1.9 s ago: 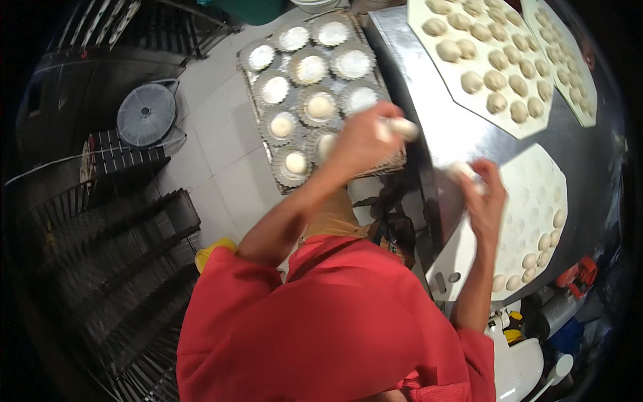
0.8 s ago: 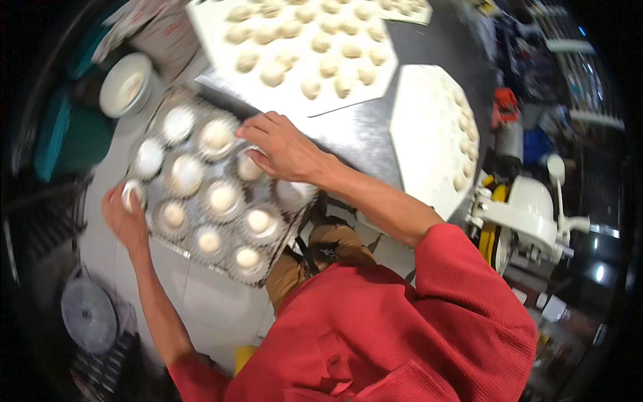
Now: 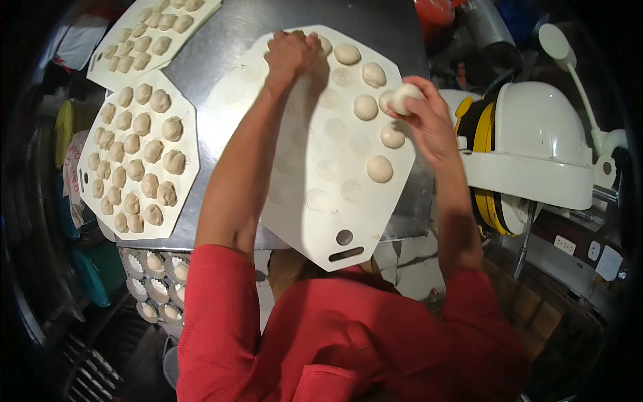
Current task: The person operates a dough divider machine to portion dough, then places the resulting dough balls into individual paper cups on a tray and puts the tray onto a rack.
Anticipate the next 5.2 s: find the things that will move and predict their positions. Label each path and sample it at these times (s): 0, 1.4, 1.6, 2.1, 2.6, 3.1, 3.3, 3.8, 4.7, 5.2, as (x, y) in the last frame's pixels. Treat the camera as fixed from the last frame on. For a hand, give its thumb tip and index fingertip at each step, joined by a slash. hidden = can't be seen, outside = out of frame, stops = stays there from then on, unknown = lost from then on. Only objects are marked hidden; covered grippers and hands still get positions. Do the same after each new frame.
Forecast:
round dough ball: hidden hidden hidden hidden hidden (374, 76) (374, 76) (374, 49) (255, 200) (255, 200)
round dough ball: hidden hidden hidden hidden hidden (390, 105) (390, 105) (386, 66) (335, 200) (321, 210)
handful of dough balls: (306, 44) (217, 271) (169, 301) (153, 298) (140, 282) (139, 288) stops
handful of dough balls: (402, 99) (250, 249) (213, 273) (149, 271) (134, 263) stops
left hand: (317, 37)/(304, 37) (222, 268)/(214, 261) (172, 297)/(166, 295) (156, 294)/(146, 289) (142, 278)/(131, 275) (212, 254)/(199, 247) (312, 257)/(297, 224) (332, 241)/(320, 198) (294, 217)/(283, 200) (314, 230)/(304, 216)
right hand: (406, 92)/(405, 84) (255, 253)/(243, 238) (218, 273)/(209, 267) (153, 272)/(143, 263) (173, 277)/(161, 271) (385, 215)/(395, 220) (381, 202)/(396, 195) (366, 54)/(378, 41) (347, 208)/(339, 186) (338, 216)/(328, 193)

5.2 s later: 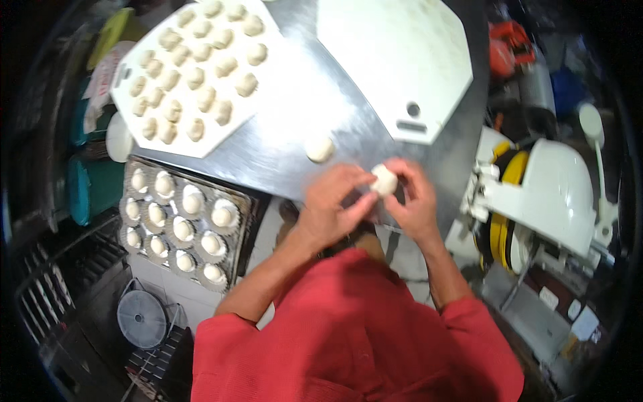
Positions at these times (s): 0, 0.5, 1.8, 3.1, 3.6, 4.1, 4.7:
round dough ball: (384, 180) (344, 181) (371, 178) (380, 184) (384, 185) (383, 174) (402, 185)
left hand: (371, 196)/(371, 178) (331, 189)/(329, 170) (320, 183)/(322, 177) (340, 188)/(344, 185) (302, 170)/(302, 168) (305, 103)/(306, 91) (318, 146)/(320, 136)
right hand: (387, 195)/(390, 169) (348, 187)/(345, 162) (388, 186)/(387, 172) (385, 195)/(390, 175) (386, 199)/(392, 176) (387, 187)/(387, 163) (386, 182)/(387, 176)

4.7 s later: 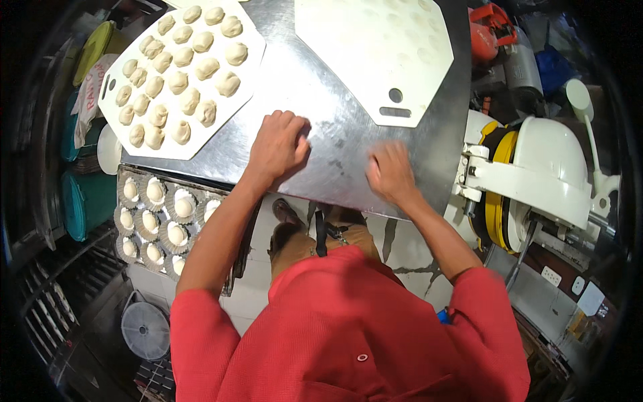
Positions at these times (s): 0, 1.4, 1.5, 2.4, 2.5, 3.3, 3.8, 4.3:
round dough ball: (289, 143) (288, 147) (299, 141) (275, 143) (280, 144) (262, 155) (280, 158) (272, 142)
round dough ball: (388, 169) (392, 164) (376, 147) (358, 143) (337, 138) (349, 142) (349, 160) (352, 153)
left hand: (300, 139)/(301, 130) (306, 147)/(310, 132) (317, 136)/(321, 124) (288, 133)/(292, 124) (296, 133)/(300, 122) (283, 141)/(278, 123) (278, 122)/(269, 112) (297, 113)/(279, 107)
right hand: (371, 167)/(372, 162) (380, 163)/(378, 157) (365, 145)/(363, 138) (343, 140)/(342, 135) (327, 136)/(326, 131) (345, 147)/(345, 141) (324, 129)/(330, 122) (359, 147)/(359, 137)

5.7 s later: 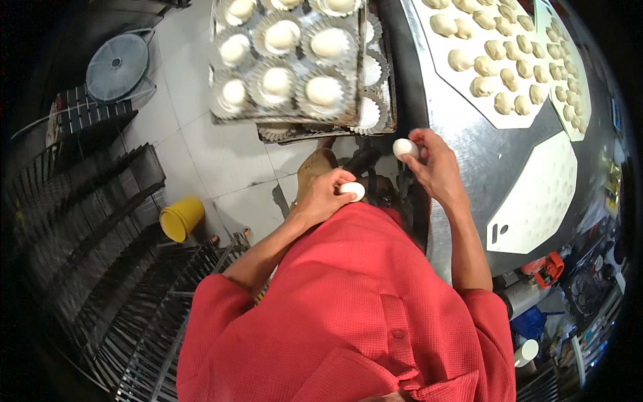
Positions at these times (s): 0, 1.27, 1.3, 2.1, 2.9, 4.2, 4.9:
white octagonal divider plate full of rough dough pieces: (487, 55) (480, 31) (480, 34) (428, 136) (371, 283) (403, 317) (401, 312)
round dough ball: (352, 191) (321, 111) stops
round dough ball: (405, 150) (363, 112) stops
left hand: (352, 194)/(351, 181) outside outside (309, 178)/(315, 166) (355, 246)/(361, 249) (437, 290)/(434, 279) (437, 290)/(434, 281)
right hand: (408, 155)/(416, 139) (393, 158)/(393, 156) (389, 162)/(389, 160) (387, 206)/(387, 191) (339, 322)/(341, 314) (399, 339)/(402, 332) (393, 324)/(391, 322)

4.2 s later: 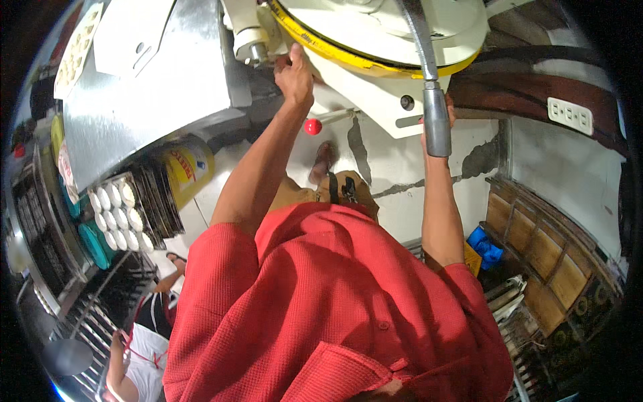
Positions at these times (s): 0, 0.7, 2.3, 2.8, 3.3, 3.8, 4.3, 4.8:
long curved chrome press lever: hidden hidden hidden hidden (558, 268) (573, 178) (571, 177) (506, 119)
short metal cutting lever with grey grip: (436, 116) (436, 116) (436, 116) (436, 116) (436, 116) (425, 108) (447, 107) (443, 117)
right hand: (447, 94)/(437, 86) (434, 102)/(430, 104) unknown

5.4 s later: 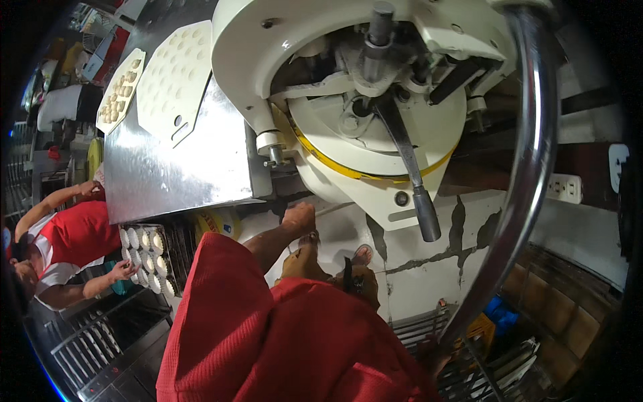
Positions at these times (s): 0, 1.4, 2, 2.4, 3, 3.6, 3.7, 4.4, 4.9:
long curved chrome press lever: (532, 166) (550, 325) (540, 333) (547, 330) (555, 262) (572, 190) (569, 190) (567, 285) (562, 299)
white lever with red ball knob: (300, 215) (287, 219) (286, 218) (287, 218) (292, 223) (294, 218) (293, 219) (289, 218) (287, 219)
left hand: (311, 221)/(308, 216) (300, 222)/(296, 215) (300, 222)/(295, 216) (300, 221)/(297, 216) (302, 223)/(302, 217) (304, 218)/(305, 215) (303, 218)/(304, 215) (303, 221)/(300, 213) (300, 222)/(296, 214)
right hand: (426, 341)/(431, 339) (443, 355)/(445, 346) (443, 356)/(449, 346) (460, 362)/(453, 349) (443, 311)/(458, 299) (440, 276)/(449, 266) (439, 278)/(447, 268) (455, 348)/(457, 333) (443, 352)/(445, 349)

